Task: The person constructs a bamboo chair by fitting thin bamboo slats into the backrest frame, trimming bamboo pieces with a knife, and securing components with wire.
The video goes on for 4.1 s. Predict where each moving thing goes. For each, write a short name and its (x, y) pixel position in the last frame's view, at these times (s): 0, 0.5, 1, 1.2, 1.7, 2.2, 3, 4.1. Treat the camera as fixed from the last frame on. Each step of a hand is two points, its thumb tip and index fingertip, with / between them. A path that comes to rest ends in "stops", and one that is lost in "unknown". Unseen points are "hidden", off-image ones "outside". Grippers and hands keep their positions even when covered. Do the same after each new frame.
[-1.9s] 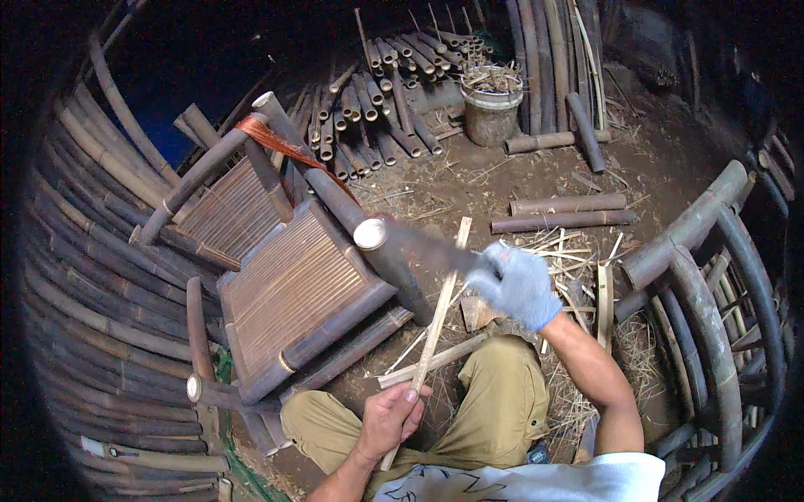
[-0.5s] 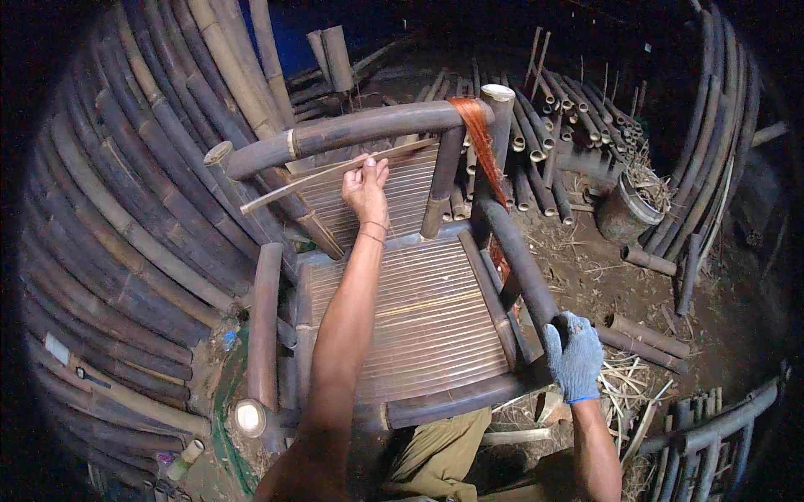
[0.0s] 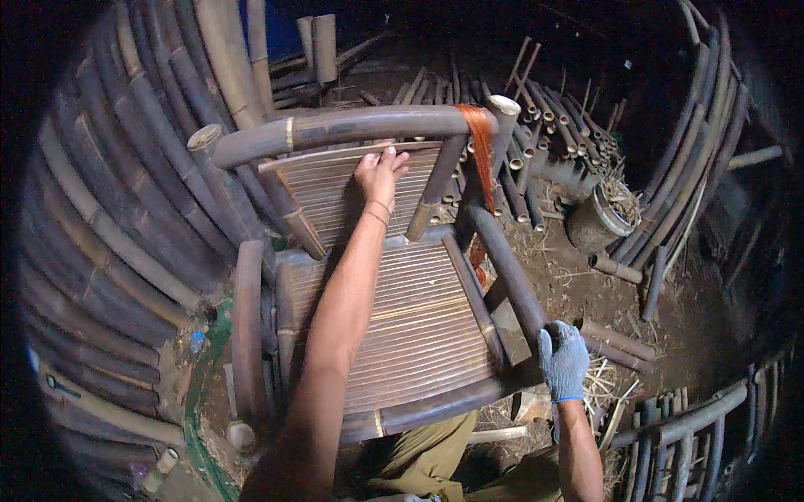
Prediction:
thin bamboo slat: (352, 154) (337, 171) (340, 165) (341, 167) (352, 158) (353, 158) (362, 155) (362, 162)
left hand: (396, 148)/(394, 148) (343, 165)/(341, 161) (354, 158)/(348, 155) (354, 160)/(350, 155) (363, 155)/(361, 150) (333, 154)/(320, 156) (348, 151)/(284, 169) (332, 160)/(288, 162)

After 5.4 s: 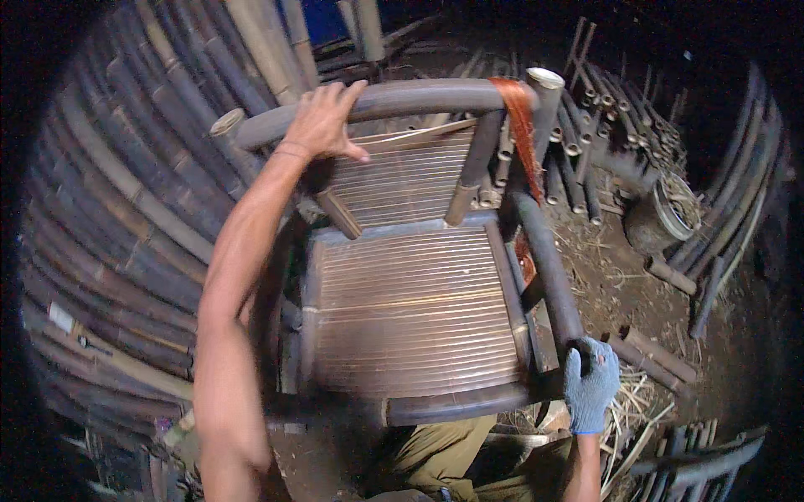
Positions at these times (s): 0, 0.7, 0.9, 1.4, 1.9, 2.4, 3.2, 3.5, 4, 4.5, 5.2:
thin bamboo slat: (387, 144) (398, 142) (405, 143) (395, 132) (398, 129) (398, 129) (399, 145) (400, 147) (399, 153) (407, 138) (403, 133)
large knife with orange handle: hidden hidden hidden (590, 454) (577, 447) (569, 429) (480, 265) (446, 248) (445, 246) (452, 249) (496, 219)
left hand: (365, 157)/(365, 78) (383, 156)/(374, 84) (393, 158)/(384, 83) (363, 133)/(367, 71) (320, 248)/(294, 209) (282, 197)/(252, 147) (366, 153)/(338, 93) (368, 147)/(342, 91) (373, 159)/(350, 102) (369, 142)/(351, 90) (398, 182)/(382, 132)
right hand: (579, 353)/(587, 344) (588, 350)/(594, 347) (592, 352)/(598, 349) (629, 435)/(639, 434) (572, 467)/(576, 468) (643, 425)/(647, 422) (469, 212)/(508, 199) (424, 186)/(455, 175) (429, 178)/(442, 172) (438, 183)/(467, 173) (525, 284)/(532, 236)

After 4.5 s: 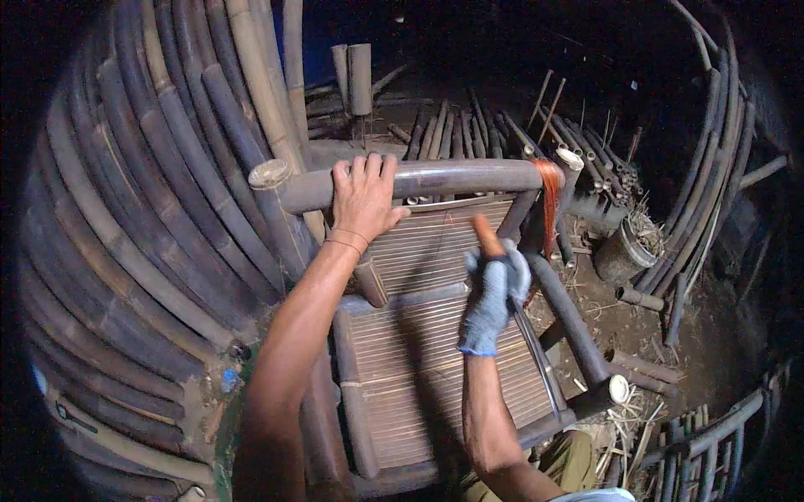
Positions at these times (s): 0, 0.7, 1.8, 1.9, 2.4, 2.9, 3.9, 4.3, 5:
large knife with orange handle: (520, 314) (537, 284) (458, 255) (433, 247) (415, 240) (530, 361) (526, 352) stops
thin copper wire: hidden hidden hidden hidden hidden hidden hidden (536, 282) (474, 228)
left hand: (404, 212)/(389, 157) (426, 250)/(416, 202) (350, 206)/(358, 161) (321, 205)/(340, 157) (327, 201)/(350, 153) (464, 338)/(471, 329) (654, 469)/(668, 439) (546, 205)/(538, 239) (448, 121)/(438, 156)
right hand: (496, 259)/(511, 246) (558, 329)/(559, 292) (492, 306)/(479, 265) (463, 288)/(450, 251) (448, 285)/(428, 241) (540, 394)/(550, 366) (683, 421)/(689, 402) (535, 324)/(528, 329) (476, 242)/(472, 248)

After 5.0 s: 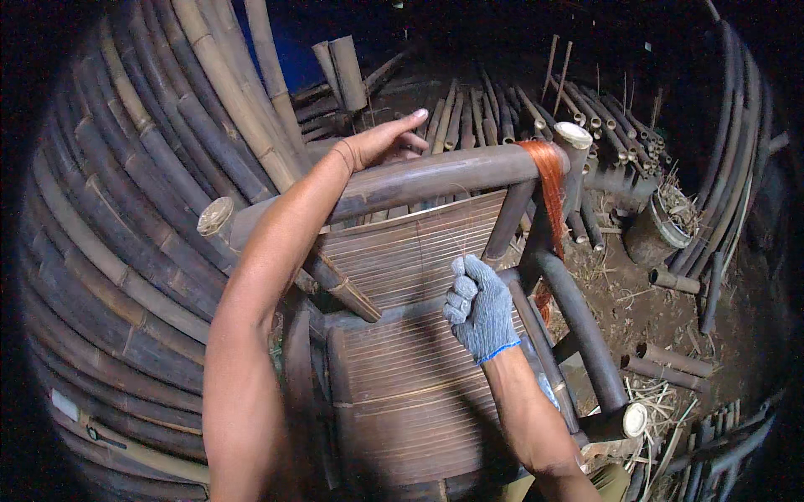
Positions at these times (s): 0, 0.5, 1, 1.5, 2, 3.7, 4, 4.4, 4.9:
thin copper wire: (464, 241) (454, 234) (446, 228) (437, 222) (438, 216) (420, 220) (426, 221) (423, 220) hidden
left hand: (422, 111)/(425, 152) (435, 120)/(431, 168) (444, 128)/(442, 159) (448, 151)/(422, 164) (452, 147)/(437, 168) (446, 142)/(425, 158) (448, 146)/(427, 162) (446, 146)/(432, 161) (405, 215)/(410, 151)
right hand: (468, 258)/(461, 267) (470, 247)/(460, 258) (431, 204)/(427, 219) (434, 246)/(445, 259) (419, 230)/(414, 238) (535, 471)/(543, 477) (611, 475)/(617, 469) (434, 271)/(469, 239) (622, 254)/(599, 248)

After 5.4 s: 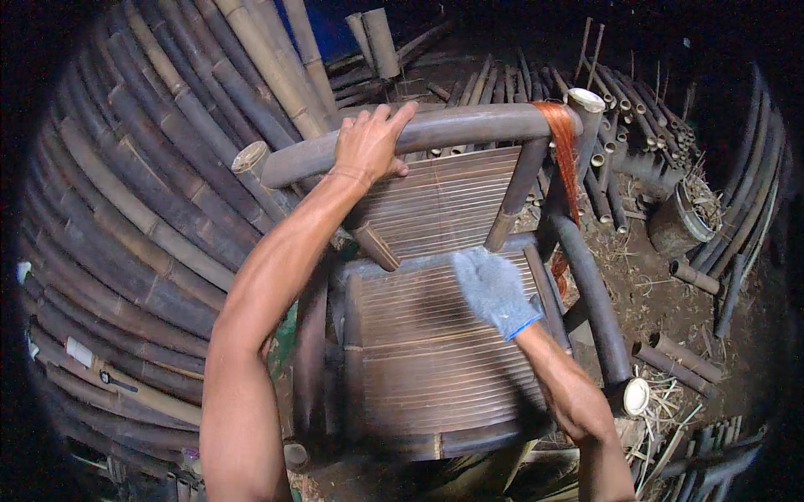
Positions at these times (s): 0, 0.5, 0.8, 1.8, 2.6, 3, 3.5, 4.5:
large knife with orange handle: (546, 354) (546, 354) (546, 354) (543, 221) (528, 204) (731, 423) (653, 453) (671, 454)
wide split bamboo piece: hidden hidden hidden hidden hidden (544, 445) (544, 445) (592, 394)
left hand: (400, 168)/(411, 108) (401, 171)/(402, 109) (467, 201)/(474, 157) (467, 194)/(464, 152) (470, 187)/(468, 150) (449, 186)/(452, 144) (595, 479)/(599, 470) (625, 439)/(623, 427)
right hand: (457, 258)/(467, 270) (494, 273)/(501, 267) (470, 469)/(469, 455) (581, 255)/(591, 252) (534, 240)/(546, 237) (703, 457)/(736, 424) (643, 469)/(646, 473) (644, 465)/(644, 458)

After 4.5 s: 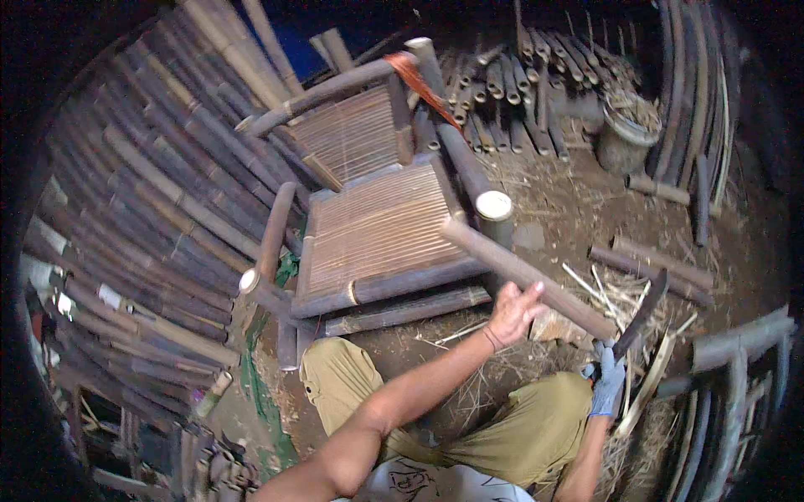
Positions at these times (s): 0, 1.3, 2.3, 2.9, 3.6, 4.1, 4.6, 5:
large knife with orange handle: (634, 326) (624, 341) (594, 321) (588, 326) (595, 320) (561, 365) (563, 414) (587, 374)
wide split bamboo piece: (528, 279) (577, 304) (568, 321) (577, 299) (591, 303) (589, 293) (575, 312) (575, 312)
narrow split bamboo strip: hidden hidden hidden hidden hidden (591, 297) (577, 298) (577, 288)
left hand: (539, 286)/(538, 278) (579, 296)/(582, 286) (579, 325)/(582, 316) (614, 273)/(603, 270) (623, 275)/(613, 272) (598, 272)/(593, 263) (574, 275)/(575, 273) (566, 281)/(568, 278)
right hand: (607, 349)/(608, 345) (598, 386)/(613, 371) (582, 367)/(593, 360) (584, 349)/(587, 356) (587, 338)/(591, 341) (554, 398)/(559, 403) (543, 443)/(555, 436) (567, 404)/(574, 407)

